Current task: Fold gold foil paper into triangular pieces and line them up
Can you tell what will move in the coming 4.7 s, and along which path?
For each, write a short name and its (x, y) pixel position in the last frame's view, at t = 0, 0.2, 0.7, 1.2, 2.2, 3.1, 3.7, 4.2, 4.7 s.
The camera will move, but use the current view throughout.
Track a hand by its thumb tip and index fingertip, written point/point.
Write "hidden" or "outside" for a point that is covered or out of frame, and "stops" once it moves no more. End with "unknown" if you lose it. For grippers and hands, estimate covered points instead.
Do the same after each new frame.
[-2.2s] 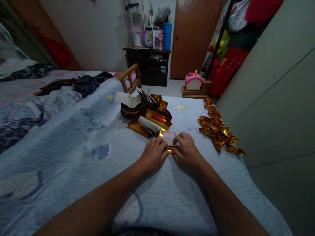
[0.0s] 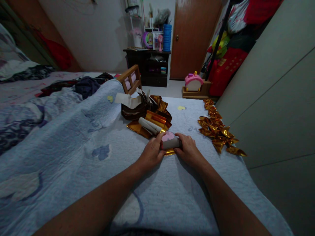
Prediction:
gold foil paper sheet with white back: (170, 145) (170, 144) (172, 138) (175, 135) (167, 137) (168, 141) (168, 142) (168, 144) (168, 144)
left hand: (163, 151)/(166, 133) (163, 150)/(167, 134) (167, 146)/(166, 133) (168, 149)/(171, 145) (164, 141)/(163, 136) (168, 146)/(169, 139) (166, 147)/(170, 143) (166, 150)/(169, 151) (167, 151)/(168, 153)
right hand: (177, 148)/(174, 136) (177, 148)/(172, 137) (178, 142)/(177, 130) (176, 141)/(177, 133) (180, 151)/(171, 131) (173, 144)/(165, 141) (169, 147)/(165, 145) (168, 151)/(166, 151) (170, 151)/(167, 154)

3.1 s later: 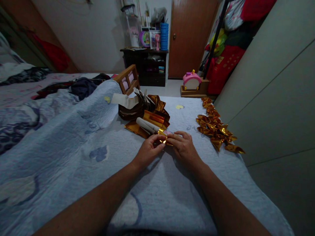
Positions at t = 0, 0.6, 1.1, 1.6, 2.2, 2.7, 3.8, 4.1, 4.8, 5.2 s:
left hand: (166, 145)/(167, 139) (164, 147)/(168, 143) (164, 150)/(168, 151) (165, 151)/(166, 152) stops
right hand: (171, 144)/(163, 140) (168, 146)/(163, 145) (167, 151)/(164, 151) (169, 151)/(166, 153) (168, 149)/(168, 152) (169, 149)/(168, 152) (170, 149)/(169, 152) (170, 149)/(169, 152) (170, 149)/(169, 152) (172, 151)/(170, 152)

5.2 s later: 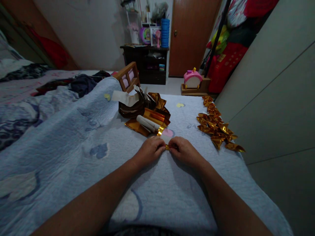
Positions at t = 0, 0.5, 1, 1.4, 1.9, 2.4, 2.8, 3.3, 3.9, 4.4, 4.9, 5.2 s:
left hand: (165, 148)/(165, 150) (163, 149)/(165, 150) (160, 146)/(164, 146) (162, 145)/(167, 144) (164, 144)/(168, 139) (166, 152)/(169, 152) (168, 151)/(169, 152) (167, 150)/(166, 151) stops
right hand: (173, 149)/(170, 150) (174, 150)/(171, 151) (175, 151)/(172, 151) (172, 148)/(171, 149) (171, 142)/(173, 144) (173, 152)/(168, 150) (173, 152)/(171, 153) (170, 148)/(171, 153) (170, 150)/(170, 155) (171, 149)/(173, 152) stops

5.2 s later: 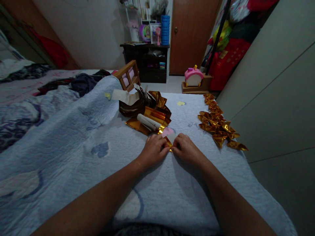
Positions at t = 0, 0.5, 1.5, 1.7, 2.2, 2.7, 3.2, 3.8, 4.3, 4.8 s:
right hand: (173, 147)/(174, 150) (173, 147)/(174, 150) (173, 147)/(173, 147) (172, 147)/(173, 147) (169, 148)/(173, 145) (171, 147)/(173, 145) (170, 147)/(173, 147) (171, 147)/(173, 147) (174, 146)/(173, 139) (169, 147)/(172, 136)

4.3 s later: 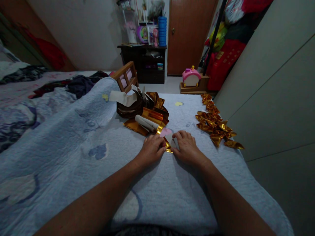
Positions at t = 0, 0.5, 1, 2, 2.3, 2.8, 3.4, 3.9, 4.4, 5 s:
gold foil paper sheet with white back: (169, 143) (169, 142) (169, 142) (168, 142) (167, 141) (167, 137) (168, 136) (168, 139) (168, 139) (168, 143)
left hand: (164, 148)/(163, 149) (165, 148)/(164, 149) (164, 148)/(164, 149) (166, 150)/(167, 135) (166, 150)/(167, 132) (166, 143)/(168, 131) (166, 149)/(159, 123) (163, 145)/(169, 143) (171, 152)/(172, 153) (170, 155)/(171, 154)
right hand: (172, 146)/(172, 139) (167, 147)/(170, 136) (170, 149)/(171, 134) (169, 150)/(171, 138) (168, 150)/(170, 134) (172, 144)/(170, 130) (170, 138)/(173, 131) (172, 139)/(175, 128) (172, 142)/(172, 131) (174, 148)/(170, 150)

